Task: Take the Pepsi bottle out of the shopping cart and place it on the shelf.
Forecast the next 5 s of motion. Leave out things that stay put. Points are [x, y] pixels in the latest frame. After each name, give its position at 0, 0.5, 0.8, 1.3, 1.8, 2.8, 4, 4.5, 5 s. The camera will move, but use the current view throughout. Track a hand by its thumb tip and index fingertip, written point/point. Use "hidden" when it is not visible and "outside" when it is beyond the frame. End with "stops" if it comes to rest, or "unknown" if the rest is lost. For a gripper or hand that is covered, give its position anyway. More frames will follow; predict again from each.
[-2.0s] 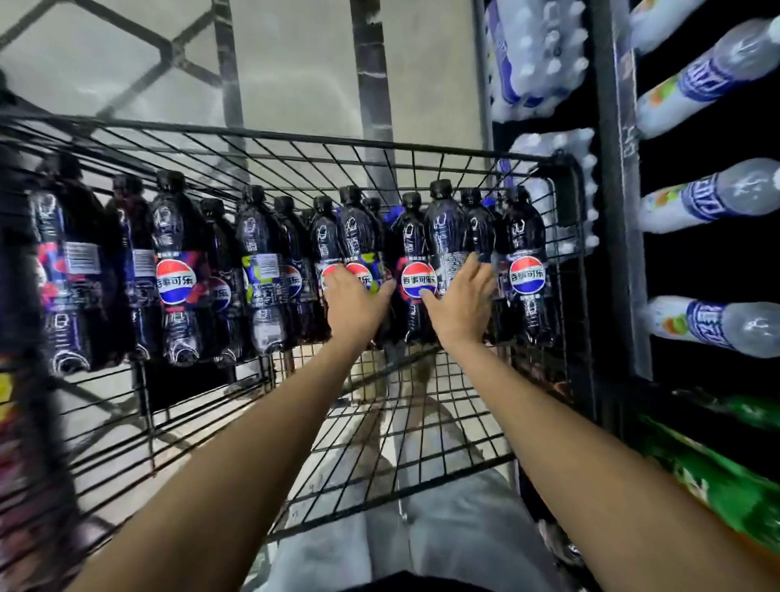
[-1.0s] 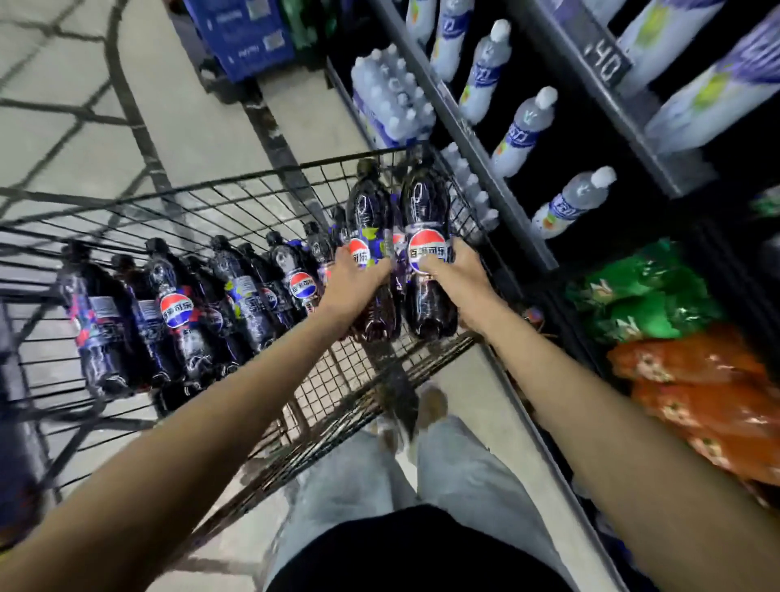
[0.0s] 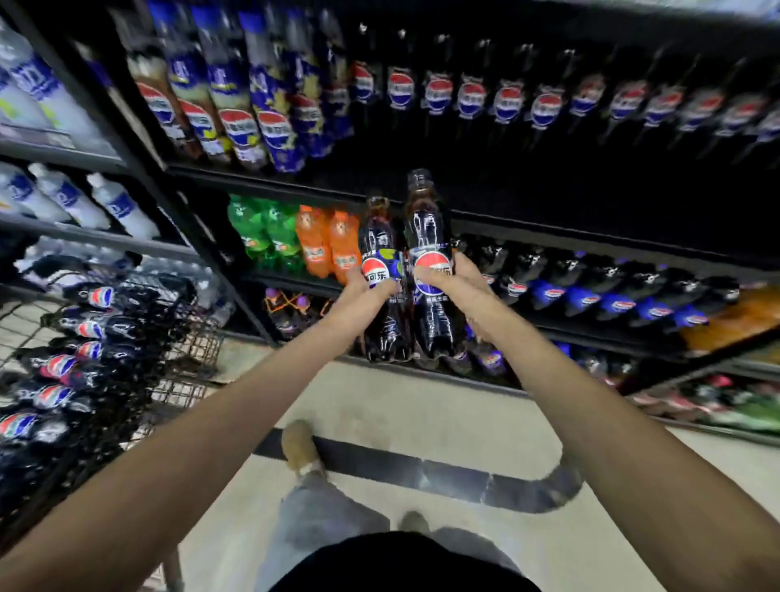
Pepsi bottle with lime-green label: [383, 278] [549, 218] [592, 164] [615, 152] [606, 156] [594, 112] [590, 110] [590, 110] hidden
Pepsi bottle with black label: [431, 266] [604, 221] [648, 168] [669, 154] [644, 168] [622, 123] [628, 119] [628, 119] hidden
left hand: [394, 283]/[371, 270] [554, 235]/[521, 216] [599, 186]/[565, 152] [603, 179]/[581, 138] [589, 198]/[567, 169] [583, 147]/[555, 131] [575, 170]/[555, 153] [507, 238]/[487, 229] [295, 314]/[272, 311]
right hand: [409, 266]/[423, 254] [573, 222]/[585, 214] [615, 177]/[639, 155] [631, 176]/[656, 141] [608, 204]/[634, 186] [594, 150]/[619, 138] [601, 167]/[619, 153] [550, 238]/[548, 222] [342, 290]/[341, 275]

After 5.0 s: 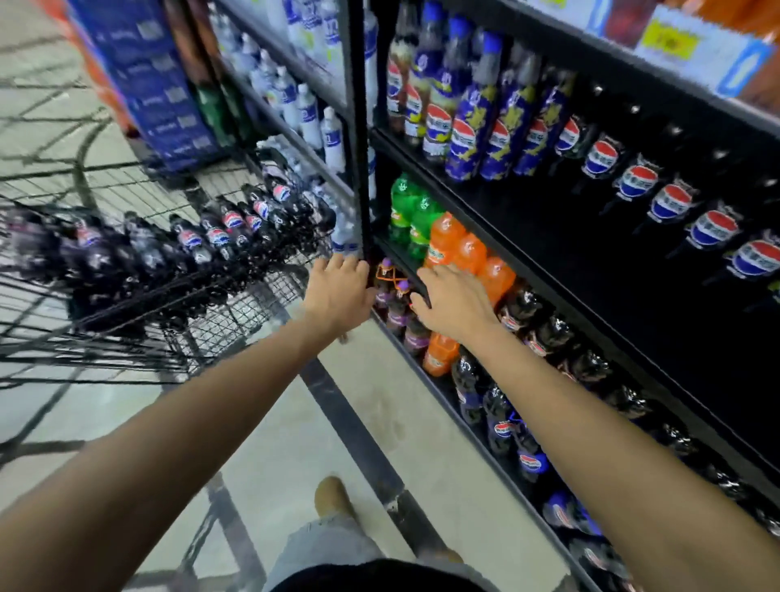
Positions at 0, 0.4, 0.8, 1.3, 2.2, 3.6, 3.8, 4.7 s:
Pepsi bottle with raspberry-pink label: hidden [234, 224] [234, 224] [234, 224] [233, 224] [222, 229] [223, 230] [219, 157]
Pepsi bottle with black label: hidden [265, 212] [265, 212] [265, 212] [264, 211] [267, 219] [267, 221] [260, 159]
left hand: [369, 285]/[357, 271] [230, 254]/[223, 245] [216, 222]/[209, 220] [233, 207]/[223, 204] [243, 222]/[222, 230] [230, 231]/[221, 230] [230, 228]/[217, 232] [229, 167]/[222, 160]
right hand: [414, 291]/[424, 280] [259, 238]/[272, 226] [243, 204]/[251, 198] [253, 187]/[258, 187] [261, 217]/[270, 199] [256, 223]/[275, 204] [256, 222]/[275, 207] [241, 168]/[251, 157]

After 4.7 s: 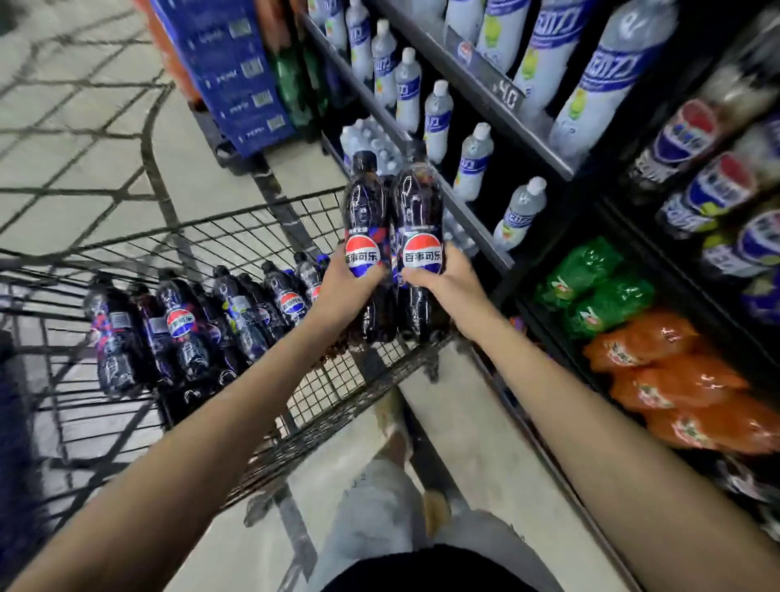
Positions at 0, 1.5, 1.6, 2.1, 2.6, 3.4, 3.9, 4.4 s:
Pepsi bottle with raspberry-pink label: [366, 250] hidden hidden hidden hidden outside outside outside
Pepsi bottle with black label: [420, 247] hidden hidden hidden hidden hidden outside outside

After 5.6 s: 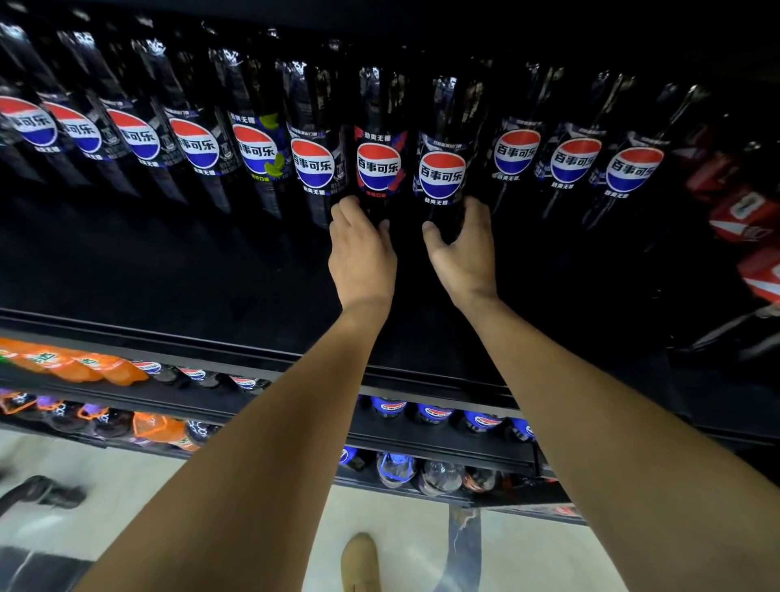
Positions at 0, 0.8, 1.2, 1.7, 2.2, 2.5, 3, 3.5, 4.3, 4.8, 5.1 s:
left hand: [380, 217]/[356, 203] [372, 225]/[346, 213] [395, 335]/[362, 284] outside unknown
right hand: [426, 220]/[458, 195] [427, 229]/[462, 207] [445, 323]/[472, 298] outside unknown

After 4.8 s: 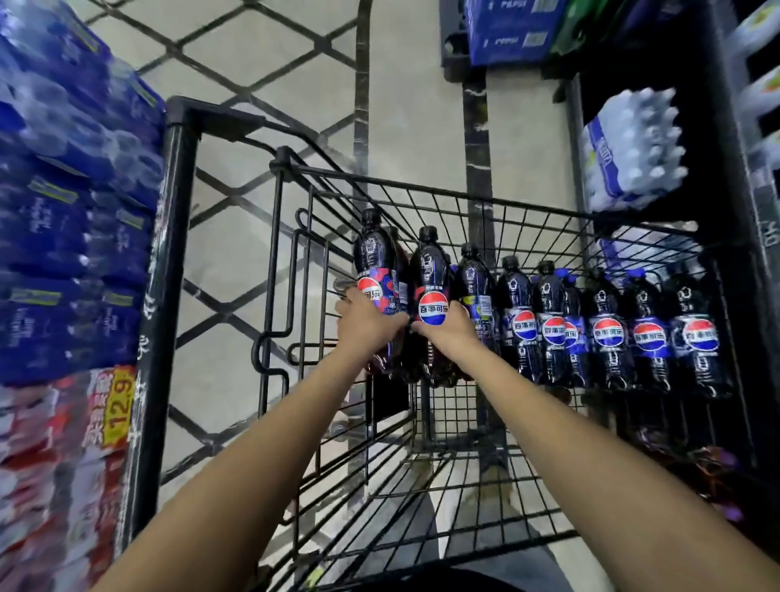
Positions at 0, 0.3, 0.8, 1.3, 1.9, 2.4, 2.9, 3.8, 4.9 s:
Pepsi bottle with raspberry-pink label: [378, 290] [387, 293] [581, 367] outside outside hidden hidden hidden hidden
Pepsi bottle with raspberry-pink label: [431, 305] [453, 313] [650, 415] outside hidden hidden hidden hidden hidden
left hand: [406, 316]/[357, 293] [410, 320]/[375, 300] [590, 423]/[583, 373] outside outside unknown
right hand: [411, 325]/[438, 313] [430, 336]/[445, 319] [597, 422]/[609, 411] outside outside unknown

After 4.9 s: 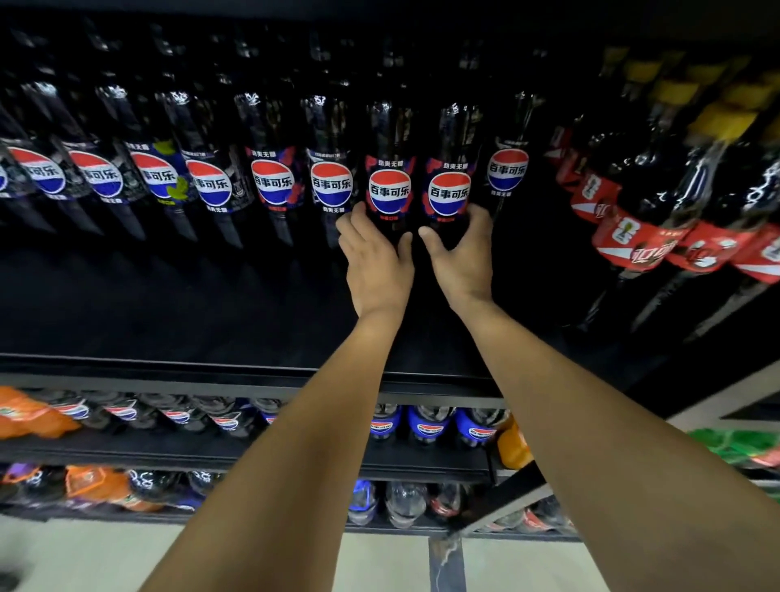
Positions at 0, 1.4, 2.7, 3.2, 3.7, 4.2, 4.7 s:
left hand: [407, 232]/[362, 207] [347, 293]/[327, 279] unknown
right hand: [423, 228]/[461, 205] [411, 295]/[433, 275] outside unknown

